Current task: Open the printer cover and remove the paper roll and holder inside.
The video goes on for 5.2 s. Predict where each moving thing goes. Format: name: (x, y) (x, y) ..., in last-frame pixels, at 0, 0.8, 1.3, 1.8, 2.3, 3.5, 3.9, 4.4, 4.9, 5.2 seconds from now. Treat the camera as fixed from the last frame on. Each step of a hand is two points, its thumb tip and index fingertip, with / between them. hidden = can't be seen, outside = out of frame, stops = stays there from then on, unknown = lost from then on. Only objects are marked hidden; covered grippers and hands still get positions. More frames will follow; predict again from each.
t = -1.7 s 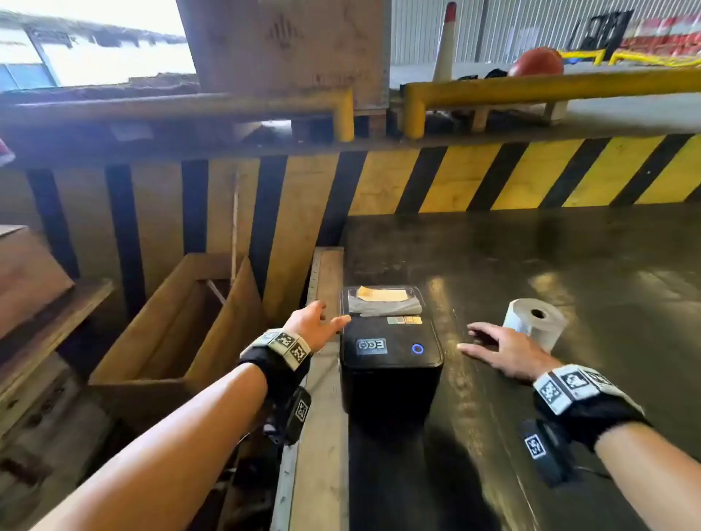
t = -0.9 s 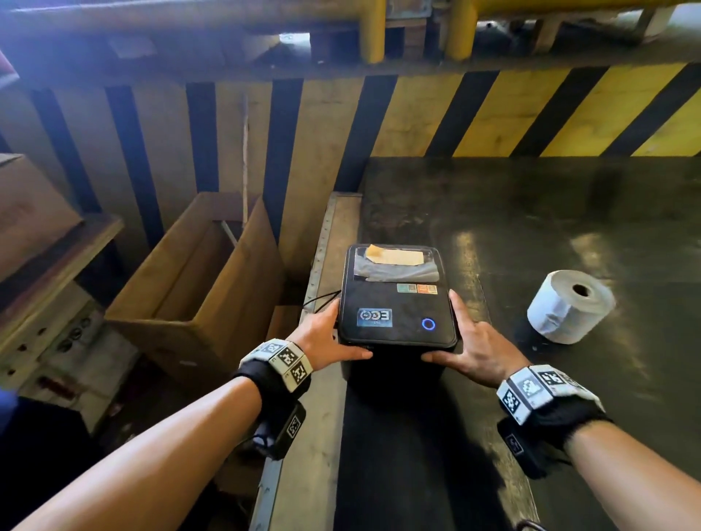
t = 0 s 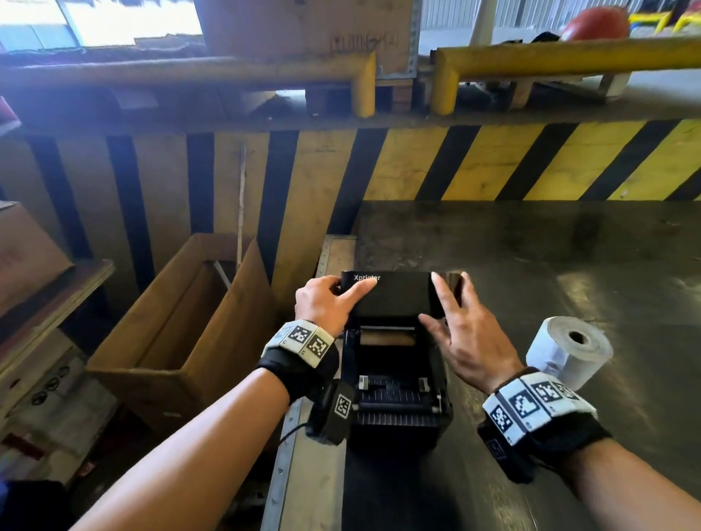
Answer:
black label printer cover: (392, 293) (392, 251) (392, 260) stops
empty brown cardboard core: (388, 338) (388, 338) (388, 338) (388, 336) (406, 292) (632, 456) (622, 449) (592, 482) (596, 491) (613, 481)
black roll holder spindle: hidden hidden hidden (420, 333) (446, 293) outside (692, 456) outside (665, 470) (681, 462)
black holder end plate: hidden hidden hidden (360, 335) (370, 284) (501, 455) hidden hidden hidden hidden
left hand: (374, 277)/(355, 290) (357, 224)/(349, 217) (355, 304)/(343, 306) (364, 338)/(360, 321) (373, 289)/(368, 269) (504, 479)/(486, 441) (573, 466)/(535, 400) (527, 476)/(515, 449) (532, 484)/(507, 444) (540, 388)/(514, 347)
right hand: (422, 316)/(434, 273) (415, 238)/(423, 220) (436, 319)/(447, 301) (409, 352)/(416, 326) (450, 296)/(445, 303) (668, 443)/(654, 446) (633, 422)/(621, 424) (686, 442)/(677, 449) (664, 442)/(667, 450) (606, 348)/(609, 329)

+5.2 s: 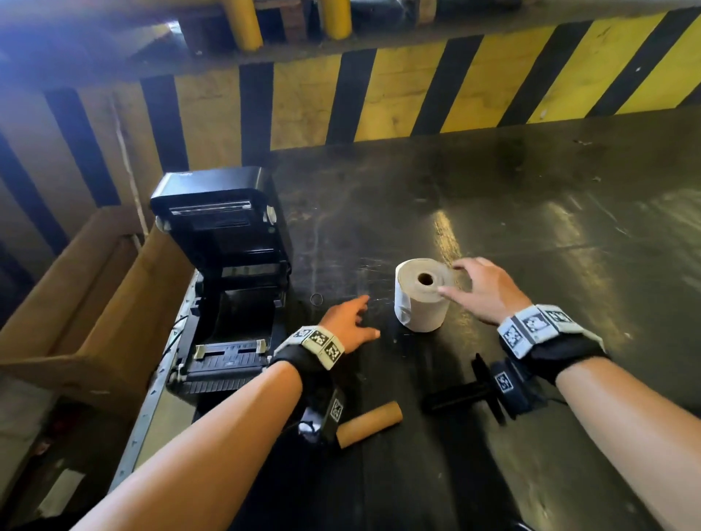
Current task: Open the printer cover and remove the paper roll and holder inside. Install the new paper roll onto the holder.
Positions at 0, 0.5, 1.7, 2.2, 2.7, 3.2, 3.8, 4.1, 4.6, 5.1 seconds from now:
white paper roll: (422, 294) (419, 295) (394, 317) (373, 333) (375, 331) (382, 334) (373, 288) (368, 263) (345, 265) (378, 285)
black roll holder spindle: (466, 394) (466, 394) (466, 394) (466, 394) (466, 394) (470, 402) (519, 304) (510, 272) (485, 276) (458, 316)
left hand: (378, 335)/(367, 295) (397, 318)/(400, 284) (391, 302)/(379, 285) (371, 320)/(361, 301) (371, 319)/(361, 297) (387, 321)/(371, 301) (362, 275)/(352, 253) (343, 257)/(342, 230) (312, 259)/(321, 225) (347, 276)/(357, 240)
right hand: (438, 289)/(452, 268) (405, 288)/(428, 261) (418, 298)/(419, 297) (446, 320)/(449, 319) (449, 334)/(460, 322) (481, 378)/(496, 371) (527, 277)/(538, 285) (518, 252)/(519, 254) (492, 247)/(508, 219) (448, 266)/(433, 250)

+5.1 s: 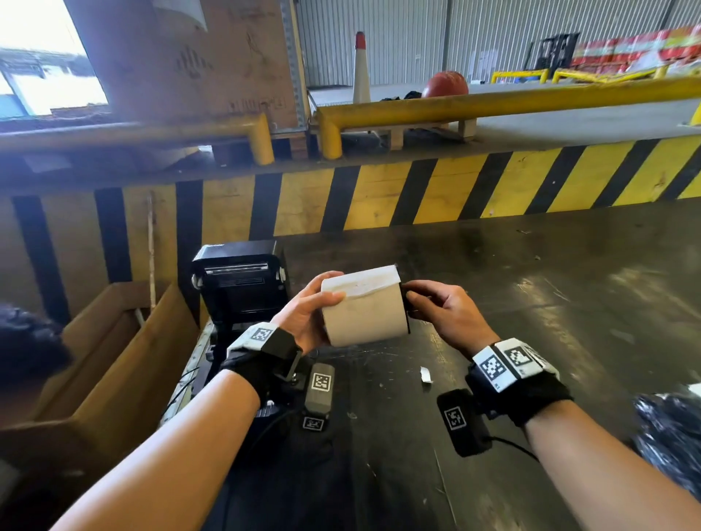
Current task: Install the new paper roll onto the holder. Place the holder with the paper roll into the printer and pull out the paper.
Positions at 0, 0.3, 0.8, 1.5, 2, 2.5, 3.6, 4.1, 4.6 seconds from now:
white paper roll: (364, 307) (367, 315) (359, 351) (415, 379) (412, 369) (403, 322) (371, 314) (289, 322) (226, 320)
black roll holder spindle: (406, 300) (408, 307) (391, 335) (378, 380) (374, 369) (365, 316) (407, 293) (324, 310) (257, 309)
black holder end plate: hidden hidden hidden (325, 439) (332, 376) (351, 316) (329, 323) (249, 331) (185, 322)
left hand: (343, 298)/(349, 279) (347, 308)/(351, 289) (341, 341)/(340, 322) (333, 450)/(325, 428) (340, 385)/(334, 364) (351, 321)/(346, 298) (341, 293)/(349, 308) (266, 320)/(271, 313) (202, 315)/(208, 307)
right hand: (410, 295)/(400, 286) (403, 279)/(381, 286) (372, 326)/(365, 328) (424, 357)/(421, 364) (421, 344)/(417, 354) (421, 300)/(411, 310) (385, 291)/(383, 288) (323, 291)/(309, 292) (263, 302)/(263, 306)

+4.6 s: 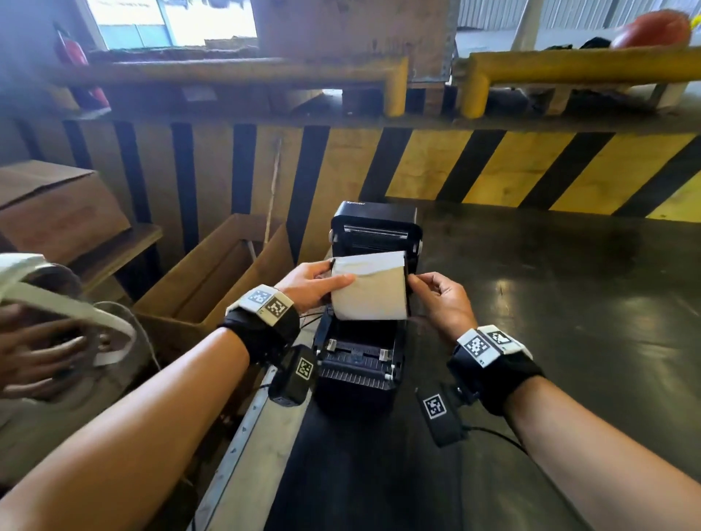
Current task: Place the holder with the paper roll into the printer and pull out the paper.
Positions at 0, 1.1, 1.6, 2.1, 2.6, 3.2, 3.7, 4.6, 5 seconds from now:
white paper roll: (369, 287) (368, 306) (367, 313) (366, 315) (366, 313) (367, 310) (367, 315) stops
black roll holder spindle: (409, 286) (399, 309) (399, 313) hidden hidden hidden hidden hidden hidden
left hand: (350, 278)/(351, 269) (356, 296)/(347, 275) (354, 302)/(345, 284) (356, 304)/(347, 284) (356, 306)/(342, 284) (343, 322)/(337, 315) (343, 331)/(336, 325) (343, 334)/(340, 335) (341, 337)/(336, 335)
right hand: (411, 278)/(408, 281) (398, 311)/(401, 306) (398, 318)/(400, 315) (393, 279)/(401, 303) (385, 295)/(384, 297) (378, 333)/(381, 337) (384, 337)/(389, 339) (382, 344)/(386, 347) (380, 345)/(384, 348)

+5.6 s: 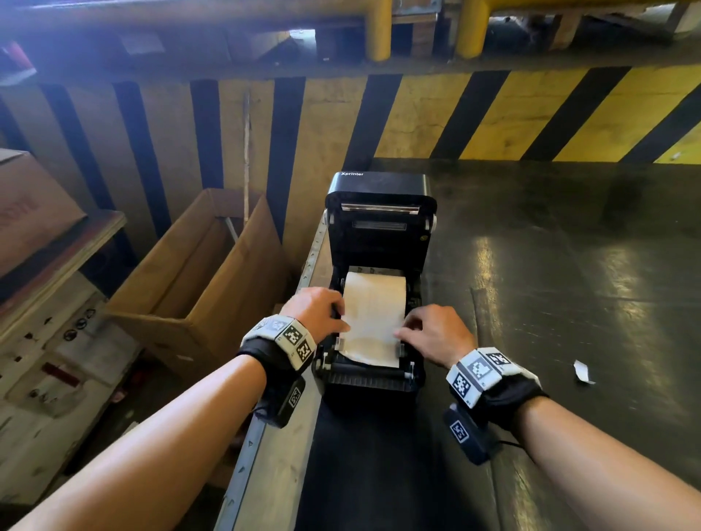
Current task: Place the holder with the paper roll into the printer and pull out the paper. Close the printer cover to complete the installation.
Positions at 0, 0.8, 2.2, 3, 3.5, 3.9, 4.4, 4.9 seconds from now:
black label printer cover: (380, 219) (380, 219) (380, 219) (380, 219) (381, 221) (381, 247) (381, 304) (380, 307)
left hand: (350, 328)/(341, 316) (361, 356)/(365, 352) (347, 413)/(349, 406) (328, 183)/(310, 171) (347, 189)/(335, 199) (341, 252)/(331, 228) (340, 363)/(329, 311) (349, 350)/(337, 309)
right hand: (393, 332)/(403, 334) (386, 362)/(386, 358) (388, 424)/(388, 421) (423, 205)/(434, 198) (400, 202)/(430, 180) (408, 256)/(442, 229) (394, 376)/(435, 324) (386, 357)/(431, 311)

